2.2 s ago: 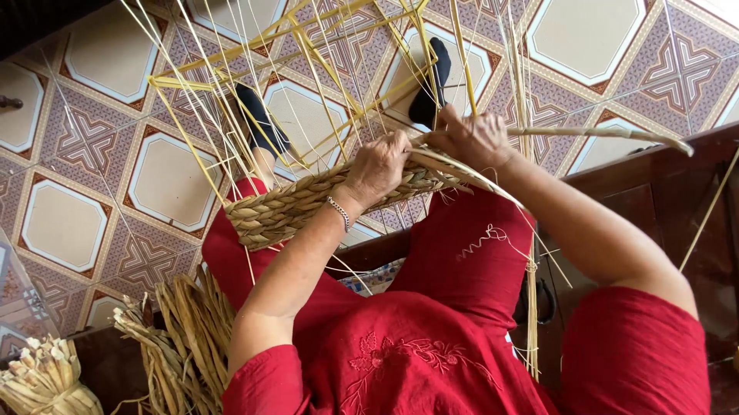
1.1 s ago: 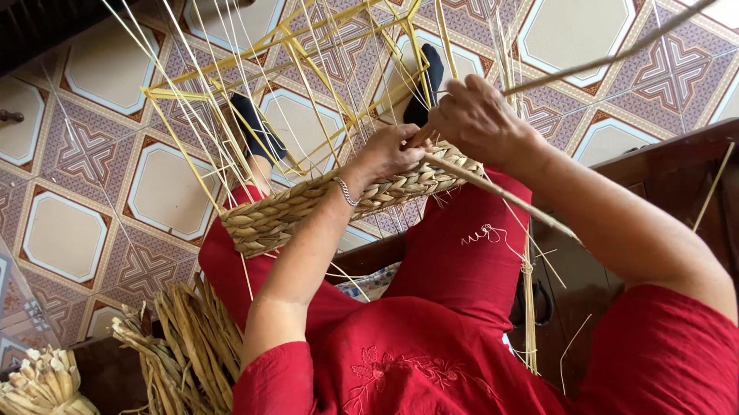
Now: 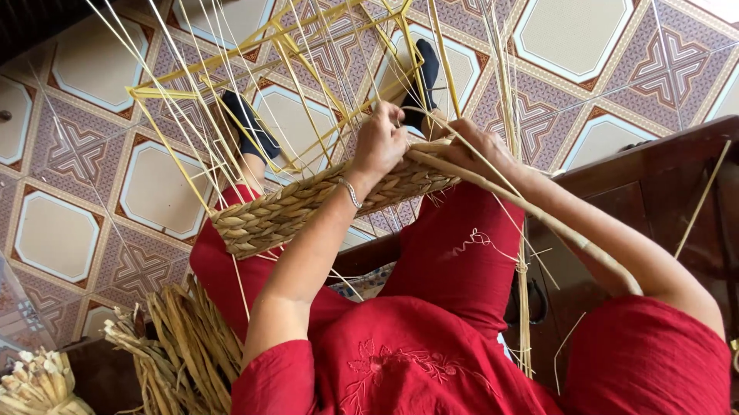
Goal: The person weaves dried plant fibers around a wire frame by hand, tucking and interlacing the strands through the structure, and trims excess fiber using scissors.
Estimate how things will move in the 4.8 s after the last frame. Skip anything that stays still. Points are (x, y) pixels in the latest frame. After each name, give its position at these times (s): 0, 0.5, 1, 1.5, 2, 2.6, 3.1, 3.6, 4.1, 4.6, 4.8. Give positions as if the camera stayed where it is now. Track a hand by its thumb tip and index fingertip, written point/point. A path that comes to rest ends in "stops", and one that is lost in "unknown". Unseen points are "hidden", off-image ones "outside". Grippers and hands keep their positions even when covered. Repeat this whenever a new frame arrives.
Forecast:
left hand: (400, 124)/(397, 117) (385, 104)/(382, 108) (372, 96)/(378, 110) (402, 120)/(401, 112) (407, 125)/(409, 123) (411, 135)/(407, 137) (423, 130)/(433, 122) (436, 151)/(440, 144) (442, 125)/(435, 130) (424, 131)/(422, 139) (420, 113)/(422, 108)
right hand: (444, 151)/(446, 131) (444, 137)/(438, 138) (437, 146)/(436, 139) (439, 130)/(435, 128) (420, 135)/(417, 131) (429, 125)/(452, 116) (450, 165)/(454, 150) (453, 117)/(461, 116) (467, 123)/(465, 125) (445, 132)/(460, 133) (515, 77)/(520, 65)

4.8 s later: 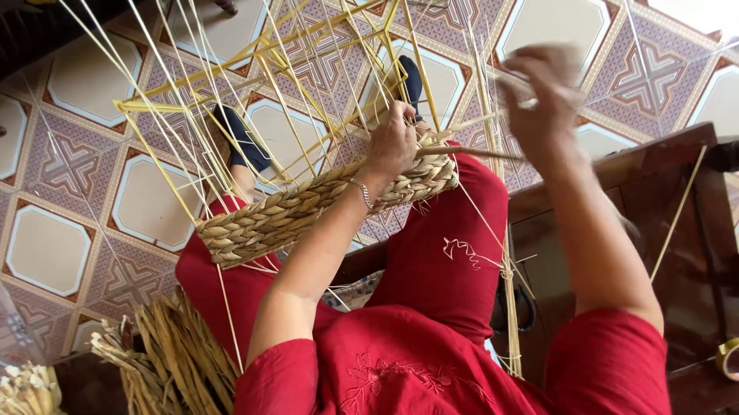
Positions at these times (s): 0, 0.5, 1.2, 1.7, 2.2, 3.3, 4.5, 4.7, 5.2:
wire basket frame with woven fiber band: (300, 154) (306, 150) (351, 132) (347, 125) (354, 121) (312, 143) stops
dried fiber strand: hidden hidden hidden (151, 333) (205, 267) (482, 125) (538, 129) (490, 128) (457, 128)
left hand: (410, 119)/(412, 114) (424, 123)/(420, 122) (173, 275)/(169, 269) (182, 334)/(181, 334) (208, 281)/(208, 278) (436, 117)/(429, 118) (435, 111)/(422, 78) (446, 119)/(445, 114) (439, 111)/(435, 105)
right hand: (504, 86)/(509, 74) (430, 132)/(448, 123) (460, 127)/(469, 128) (455, 127)/(463, 124) (459, 117)/(469, 113) outside/(736, 37) (465, 133)/(470, 119) (478, 141)/(486, 127) (458, 102)/(459, 93)

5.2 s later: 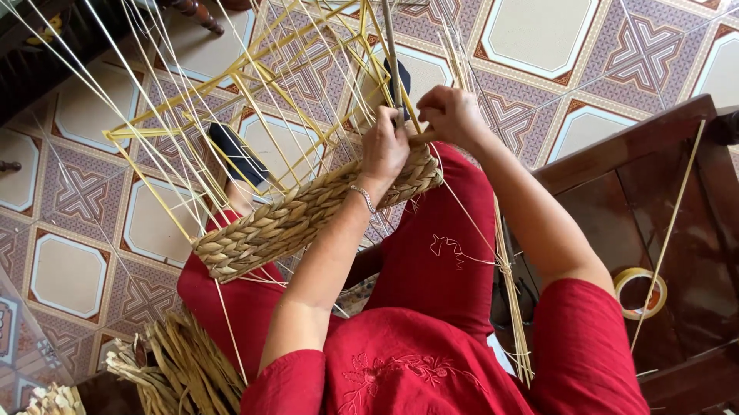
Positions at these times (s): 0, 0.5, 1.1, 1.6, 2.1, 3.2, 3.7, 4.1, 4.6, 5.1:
wire basket frame with woven fiber band: (289, 167) (291, 168) (305, 186) (319, 191) (324, 174) (317, 170) (312, 173) (308, 179) (319, 185) (319, 185)
tied bundle of thin sticks: (498, 225) (498, 225) (498, 225) (498, 225) (508, 208) (656, 224) outside (615, 212) (548, 219) (543, 205)
dried fiber strand: (425, 137) (438, 145) (472, 169) (468, 158) (469, 148) (556, 147) (516, 178) (504, 179) (558, 202) (558, 202)
left hand: (405, 122)/(401, 117) (411, 127)/(410, 129) (402, 131)/(389, 137) (382, 129)/(370, 137) (393, 120)/(381, 123) (390, 125)/(384, 125) (397, 129)/(386, 121) (403, 137)/(395, 128) (497, 130)/(488, 121) (467, 117)/(466, 117)
right hand: (422, 113)/(422, 103) (423, 108)/(422, 117) (433, 94)/(433, 102) (593, 160)/(592, 153) (513, 238)/(525, 227) (641, 226)/(641, 229) (719, 225)/(721, 231) (598, 210)/(598, 209) (529, 204)/(531, 205) (536, 204)/(539, 203)

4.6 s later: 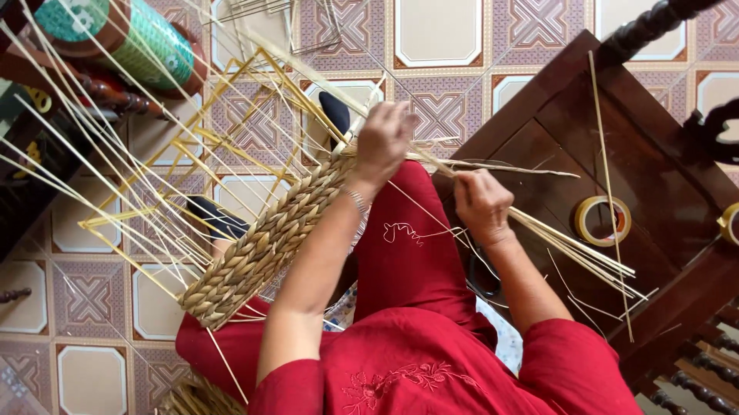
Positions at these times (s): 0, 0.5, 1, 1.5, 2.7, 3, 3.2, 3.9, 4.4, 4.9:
wire basket frame with woven fiber band: (229, 198) (229, 198) (229, 198) (229, 198) (229, 198) (237, 175) (230, 180) (243, 176) (237, 175) (233, 185)
tied bundle of thin sticks: (462, 182) (457, 171) (462, 169) (534, 158) (593, 159) stops
single thin stick: hidden hidden hidden (200, 104) (378, 148) (449, 114) (449, 120) (467, 158) (430, 138) (496, 159)
dried fiber strand: (485, 165) (485, 165) (485, 165) (485, 165) (485, 165) (431, 151) (435, 152) (392, 60) (363, 93) (479, 98)
left hand: (413, 116)/(406, 111) (387, 113)/(386, 113) (393, 134)/(394, 127) (332, 85)/(332, 82) (218, 126)/(218, 111) (345, 134)/(349, 126) (378, 146)/(381, 136) (339, 111)/(343, 118) (358, 124)/(354, 108) (388, 116)/(384, 124)
right hand: (460, 176)/(460, 176) (465, 175)/(466, 172) (473, 177)/(476, 174) (547, 188)/(552, 183) (448, 135)/(443, 131) (454, 127)/(447, 123) (459, 128)/(450, 118) (478, 115)/(481, 113) (431, 127)/(433, 124) (505, 109)/(505, 108)

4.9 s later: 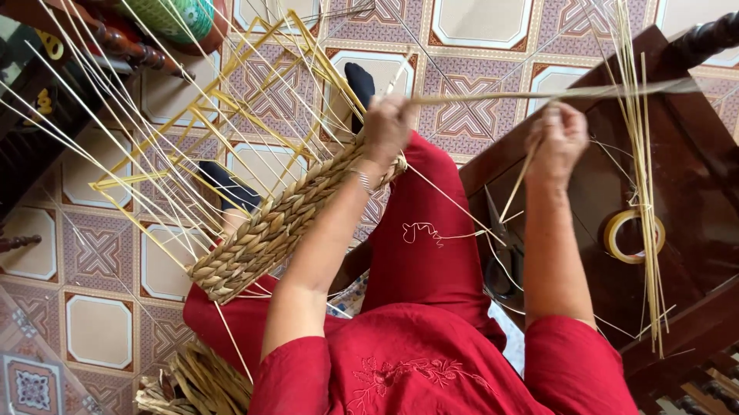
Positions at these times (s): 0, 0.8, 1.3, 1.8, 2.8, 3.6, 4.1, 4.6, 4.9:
wire basket frame with woven fiber band: (252, 167) (264, 159) (258, 153) (254, 153) (251, 172) (226, 183) (227, 181) (230, 177) (222, 177)
single thin stick: (529, 161) (435, 181) (435, 183) (428, 175) (426, 188) (420, 185) stops
dried fiber strand: (520, 95) (450, 85) (501, 116) (494, 126) (325, 106) hidden hidden hidden hidden
left hand: (418, 104)/(411, 112) (373, 92)/(385, 88) (389, 91)/(389, 100) (361, 125)/(370, 118) (355, 113)/(348, 103) (285, 201)/(305, 195) (284, 219)/(320, 208) (349, 135)/(354, 142) (344, 157)/(341, 141)
right hand: (546, 109)/(546, 107) (401, 134)/(393, 132) (398, 143)/(394, 137) (385, 108)/(383, 111) (373, 116)/(366, 128) (368, 132)/(352, 126) (365, 129)/(357, 127) (370, 132)/(368, 134) (351, 130)/(354, 132)

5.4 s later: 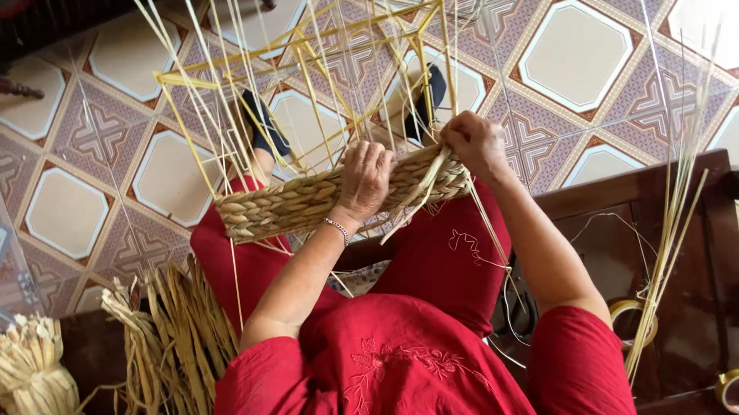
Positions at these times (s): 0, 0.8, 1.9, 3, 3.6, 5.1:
wire basket frame with woven fiber band: (323, 133) (372, 128) (372, 125) (323, 150) (326, 153) (329, 154)
single thin stick: (479, 207) (511, 217) (513, 218) (480, 233) (485, 228) (489, 237)
dried fiber strand: hidden hidden (178, 283) (328, 203) (341, 206) (314, 201)
left hand: (394, 160)/(388, 158) (147, 281)/(149, 276) (190, 290)/(187, 291) (441, 154)/(440, 149) (431, 185)/(428, 165) (377, 169)/(376, 165)
right hand: (446, 128)/(450, 131) (493, 144)/(491, 143) (482, 140)/(485, 141) (449, 158)/(452, 156) (428, 143)/(431, 132) (428, 152)/(426, 159)

